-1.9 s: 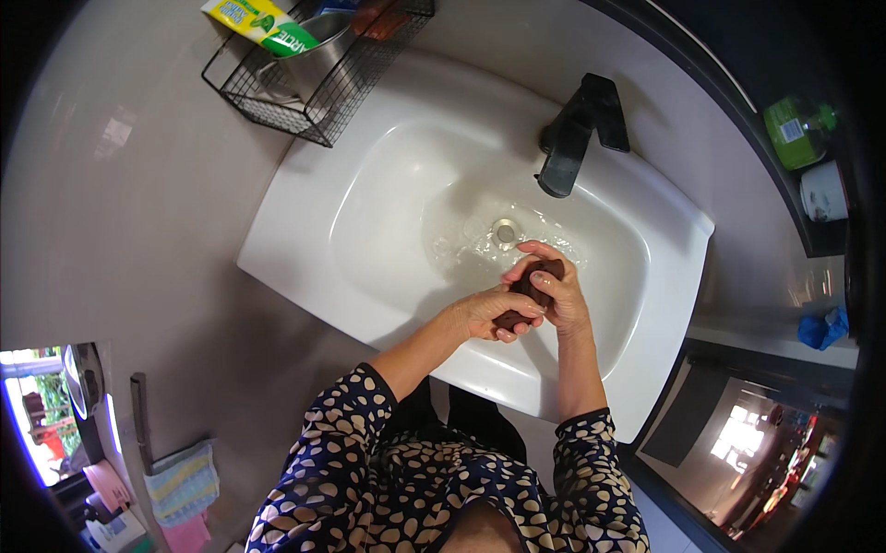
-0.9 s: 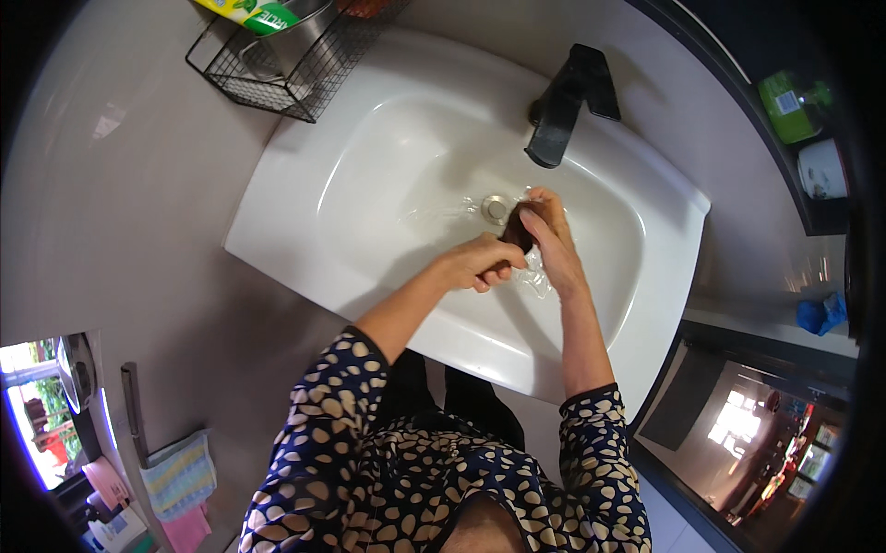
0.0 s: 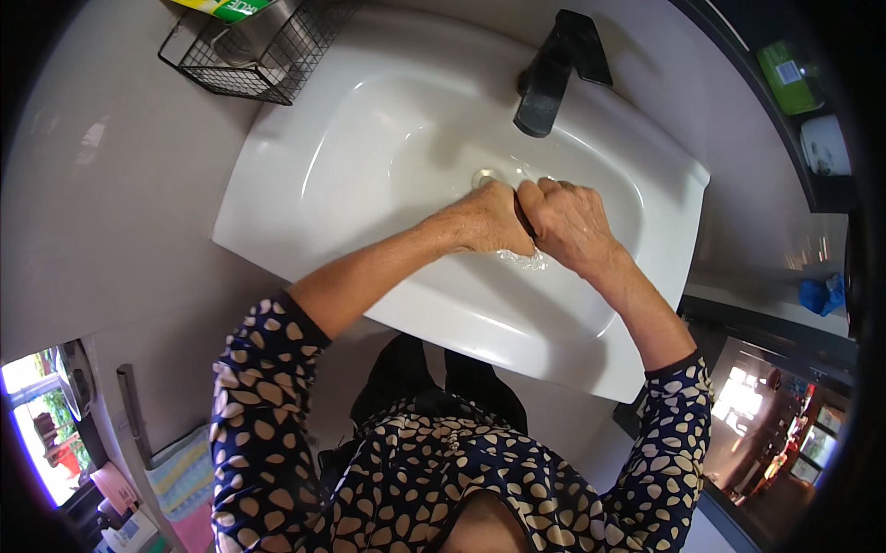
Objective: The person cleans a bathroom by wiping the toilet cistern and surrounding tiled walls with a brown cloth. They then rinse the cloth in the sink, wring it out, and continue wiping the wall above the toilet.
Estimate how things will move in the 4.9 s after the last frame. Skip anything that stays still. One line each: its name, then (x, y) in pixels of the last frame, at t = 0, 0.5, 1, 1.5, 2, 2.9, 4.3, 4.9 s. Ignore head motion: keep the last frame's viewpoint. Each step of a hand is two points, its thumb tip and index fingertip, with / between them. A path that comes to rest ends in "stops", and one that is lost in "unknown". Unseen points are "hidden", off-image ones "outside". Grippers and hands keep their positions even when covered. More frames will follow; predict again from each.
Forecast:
brown cloth: (523, 214) (513, 194) (499, 194) (499, 225) (509, 195) (497, 205) (429, 254) (284, 388)
left hand: (522, 249)/(507, 239) (490, 187)/(490, 178) (482, 214)/(480, 207) (499, 271)/(483, 253) (513, 233)/(503, 219) (482, 205)/(479, 196) (439, 250)/(428, 227) (293, 406)/(279, 381)
right hand: (536, 210)/(540, 206) (520, 199)/(517, 187) (507, 209)/(504, 172) (492, 230)/(470, 213) (516, 196)/(525, 188) (508, 214)/(507, 200) (455, 214)/(450, 211) (258, 373)/(261, 366)

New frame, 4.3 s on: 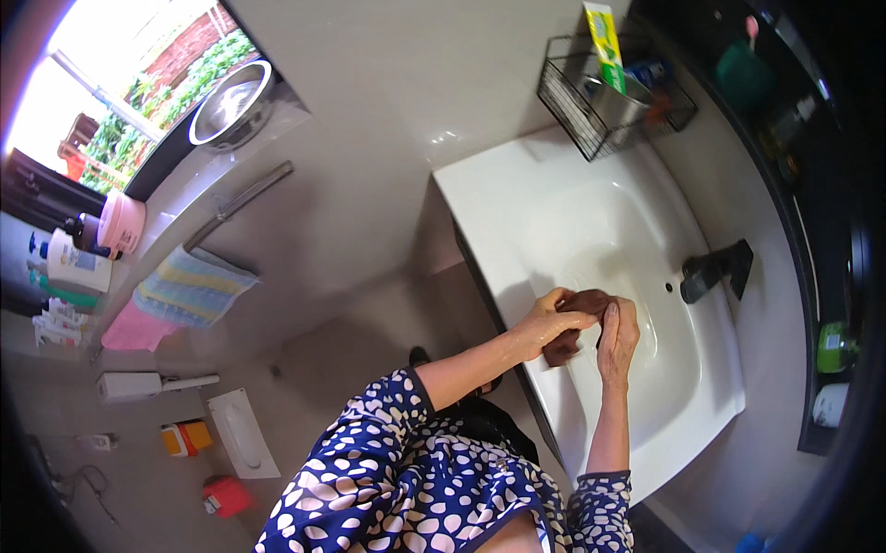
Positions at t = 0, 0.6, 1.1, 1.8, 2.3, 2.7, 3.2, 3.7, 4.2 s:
brown cloth: (576, 318) (417, 314) (304, 335) (233, 389) (181, 422) (134, 423) (103, 372) (83, 355) (98, 330)
left hand: (593, 319)/(584, 302) (400, 333)/(401, 307) (288, 307)/(286, 301) (246, 370)/(241, 359) (176, 423)/(166, 422) (141, 424)/(133, 412) (116, 370)/(102, 364) (98, 357)/(87, 342) (99, 371)/(87, 368)
right hand: (613, 306)/(606, 303) (434, 285)/(420, 284) (289, 308)/(280, 301) (248, 415)/(240, 396) (183, 455)/(179, 448) (126, 425)/(125, 395) (89, 357)/(90, 349) (74, 359)/(68, 346) (99, 327)/(88, 321)

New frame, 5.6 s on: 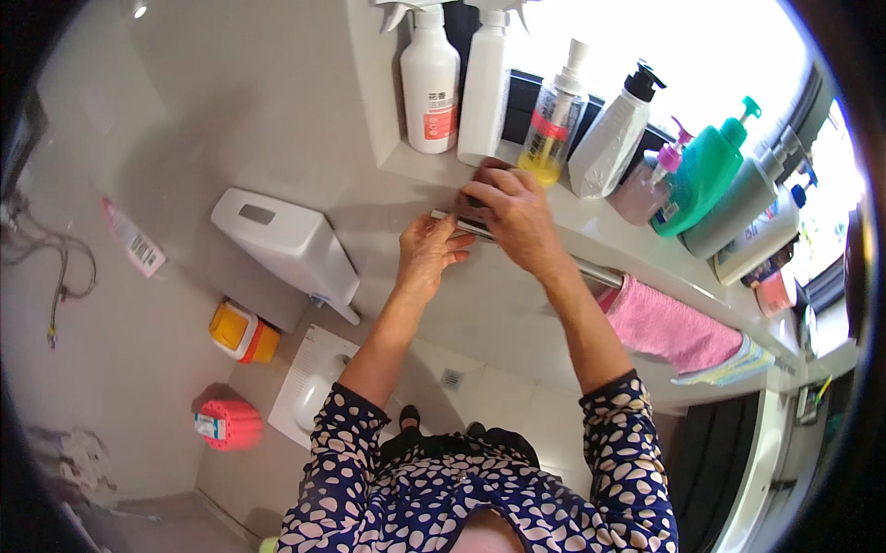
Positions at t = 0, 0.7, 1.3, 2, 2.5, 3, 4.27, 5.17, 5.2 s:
brown cloth: (480, 196) (517, 249) (597, 280) (463, 244) (429, 178) (394, 186) (337, 232) (340, 30) (322, 38)
left hand: (452, 217)/(451, 215) (445, 212)/(446, 214) (450, 213)/(449, 213) (440, 208)/(463, 208) (405, 200)/(440, 216) (384, 196)/(420, 205) (363, 224)/(379, 211) (378, 50)/(376, 25) (374, 51)/(371, 23)
right hand: (481, 210)/(471, 188) (497, 272)/(518, 235) (601, 301)/(616, 263) (464, 266)/(455, 246) (438, 196)/(426, 169) (412, 187)/(399, 165) (355, 295)/(322, 250) (404, 254)/(397, 247) (396, 249)/(389, 241)

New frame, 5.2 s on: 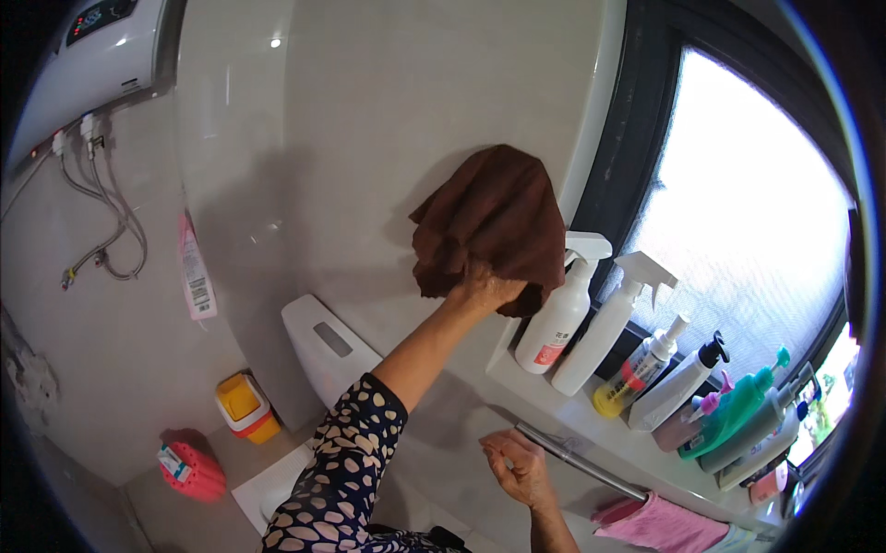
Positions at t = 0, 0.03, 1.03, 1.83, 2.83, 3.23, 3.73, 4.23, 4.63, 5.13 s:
brown cloth: (491, 225) (475, 226) (452, 292) (446, 239) (481, 285) (405, 191) (474, 259) (398, 167) (362, 226) (443, 282)
left hand: (518, 263)/(524, 236) (515, 262)/(522, 234) (504, 307)/(521, 275) (497, 272)/(506, 243) (508, 304)/(523, 277) (416, 217)/(418, 199) (496, 266)/(504, 238) (417, 196)/(416, 179) (385, 228)/(381, 224) (463, 280)/(469, 262)
right hand: (481, 450)/(477, 442) (476, 444)/(473, 436) (461, 399)/(464, 389) (460, 401)/(464, 396) (467, 400)/(467, 398) (465, 402)/(466, 399) (466, 401)/(470, 396) (470, 406)/(474, 402) stops

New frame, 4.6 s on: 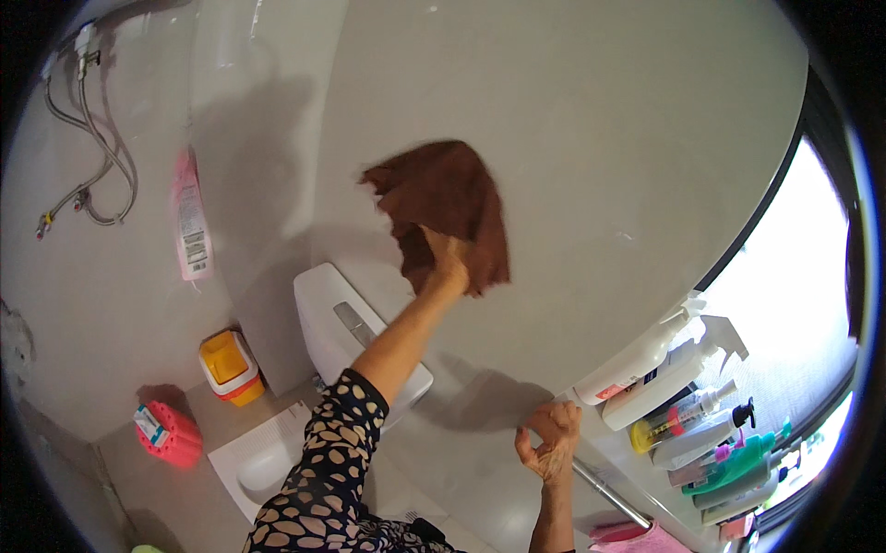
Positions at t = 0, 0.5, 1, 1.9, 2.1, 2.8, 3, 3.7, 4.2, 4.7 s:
brown cloth: (443, 210) (535, 302) (416, 227) (495, 337) (465, 353) (382, 266) (442, 323) (397, 182) (496, 216) (459, 107)
left hand: (472, 220)/(466, 213) (561, 307)/(567, 286) (459, 239)/(453, 210) (536, 354)/(535, 322) (486, 364)/(480, 339) (387, 265)/(391, 255) (442, 332)/(473, 323) (435, 195)/(423, 157) (523, 247)/(536, 208) (489, 125)/(488, 67)
right hand: (523, 430)/(530, 424) (525, 435)/(533, 427) (525, 438)/(533, 431) (525, 437)/(531, 433) (528, 437)/(535, 432) (530, 430)/(536, 425) (529, 433)/(535, 427) (530, 330)/(532, 297) (520, 325)/(526, 291) (513, 333)/(523, 308)

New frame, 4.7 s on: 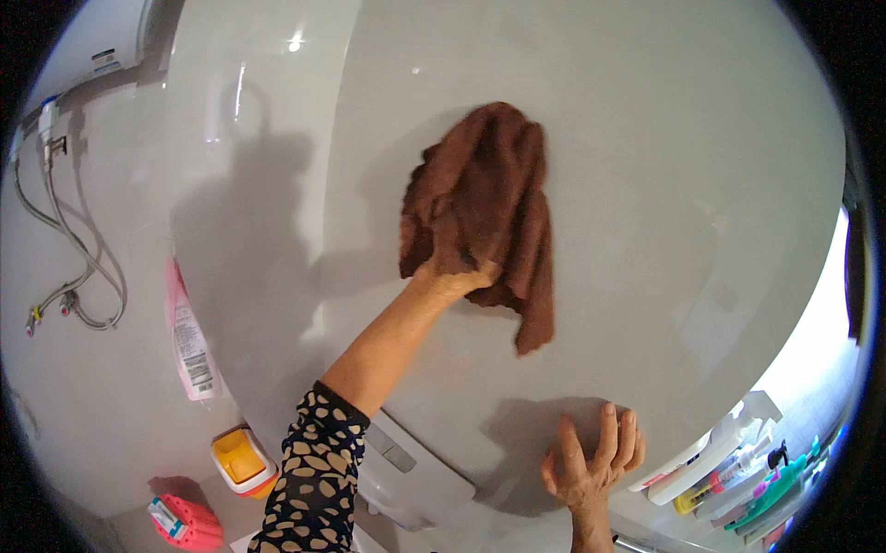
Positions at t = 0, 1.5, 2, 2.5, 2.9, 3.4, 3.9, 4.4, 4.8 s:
brown cloth: (482, 212) (416, 195) (438, 281) (510, 337) (455, 327) (396, 230) (409, 279) (377, 175) (408, 214)
left hand: (514, 226)/(516, 162) (422, 228)/(407, 191) (483, 287)/(464, 256) (547, 394)/(547, 370) (485, 341)/(485, 316) (407, 256)/(407, 222) (446, 297)/(446, 258) (409, 200)/(399, 163) (446, 255)/(437, 223)
right hand: (560, 450)/(569, 425) (557, 450)/(573, 420) (545, 443)/(568, 402) (532, 438)/(547, 398) (536, 429)/(554, 393) (569, 421)/(612, 400) (575, 419)/(600, 396) (548, 414)/(564, 391) (518, 417)/(541, 397)

